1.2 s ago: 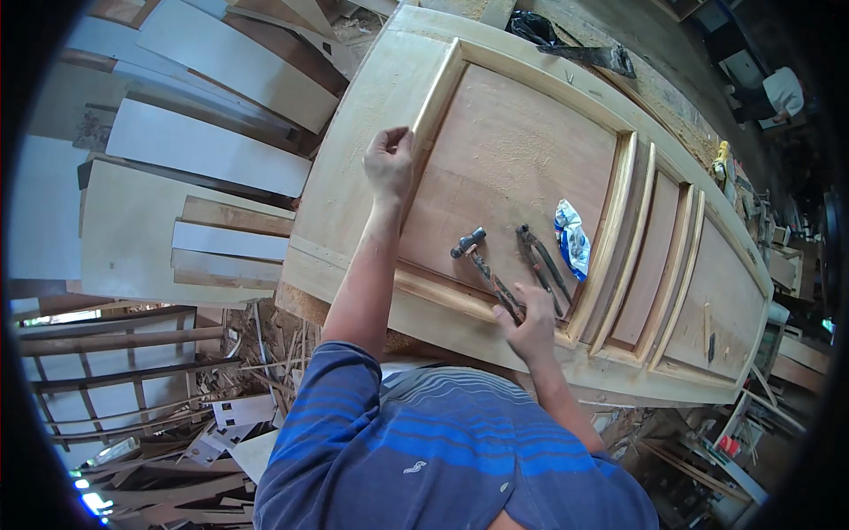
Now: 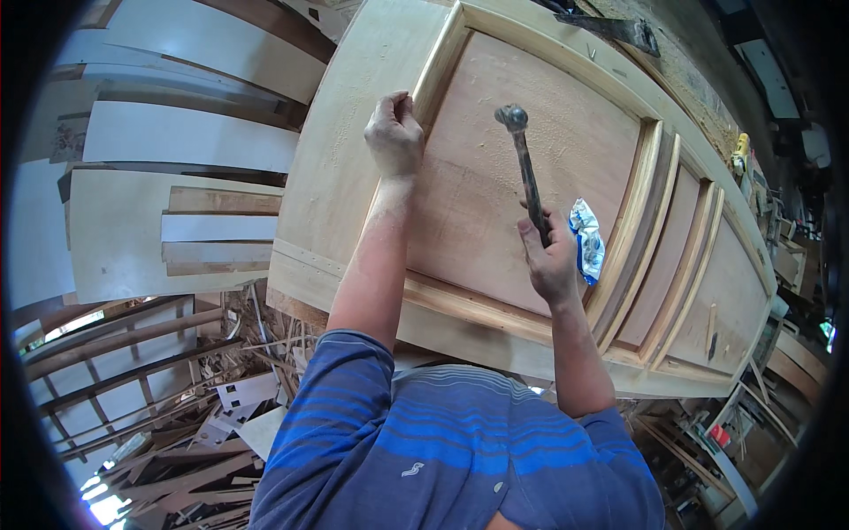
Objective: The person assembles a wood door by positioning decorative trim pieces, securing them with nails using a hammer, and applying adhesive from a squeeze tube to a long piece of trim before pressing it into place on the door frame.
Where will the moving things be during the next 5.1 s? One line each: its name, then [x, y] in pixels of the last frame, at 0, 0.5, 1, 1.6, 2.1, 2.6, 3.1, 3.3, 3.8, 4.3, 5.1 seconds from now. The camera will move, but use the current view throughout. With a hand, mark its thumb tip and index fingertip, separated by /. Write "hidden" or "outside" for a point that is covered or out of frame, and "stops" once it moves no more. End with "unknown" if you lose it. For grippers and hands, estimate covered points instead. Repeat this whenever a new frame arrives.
ball-peen hammer with dark handle: [523, 159] [486, 121] [450, 108] [448, 109] [447, 118] [456, 111] [503, 140] [497, 139] [494, 139] [493, 138] [497, 129]
left hand: [404, 99]/[404, 96] [409, 100]/[409, 96] [415, 101]/[403, 86] [417, 105]/[406, 87] [418, 104]/[404, 85] [420, 105]/[405, 84] [415, 125]/[406, 111] [413, 124]/[402, 113] stops
right hand: [523, 219]/[523, 211] [499, 185]/[502, 172] [474, 160]/[478, 121] [471, 159]/[470, 114] [472, 161]/[472, 118] [474, 165]/[478, 122] [493, 186]/[511, 157] [489, 188]/[507, 157] [488, 187]/[506, 156] [488, 184]/[509, 153] [487, 176]/[507, 146]

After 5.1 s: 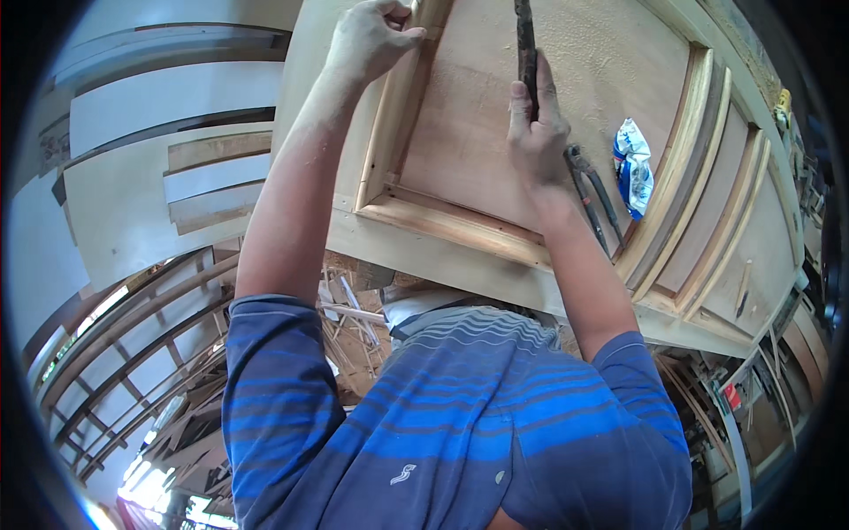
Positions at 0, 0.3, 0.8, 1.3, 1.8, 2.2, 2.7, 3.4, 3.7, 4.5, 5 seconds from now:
ball-peen hammer with dark handle: [525, 33] [528, 37] [524, 35] [520, 40] [504, 41] [465, 18] [487, 18] [511, 63] [514, 61] [519, 56] [514, 54]
right hand: [515, 88]/[539, 54] [518, 90]/[542, 57] [516, 88]/[539, 54] [513, 94]/[536, 58] [505, 89]/[526, 50] [497, 69]/[493, 19] [514, 79]/[517, 28] [520, 113]/[535, 76] [521, 111]/[537, 74] stops

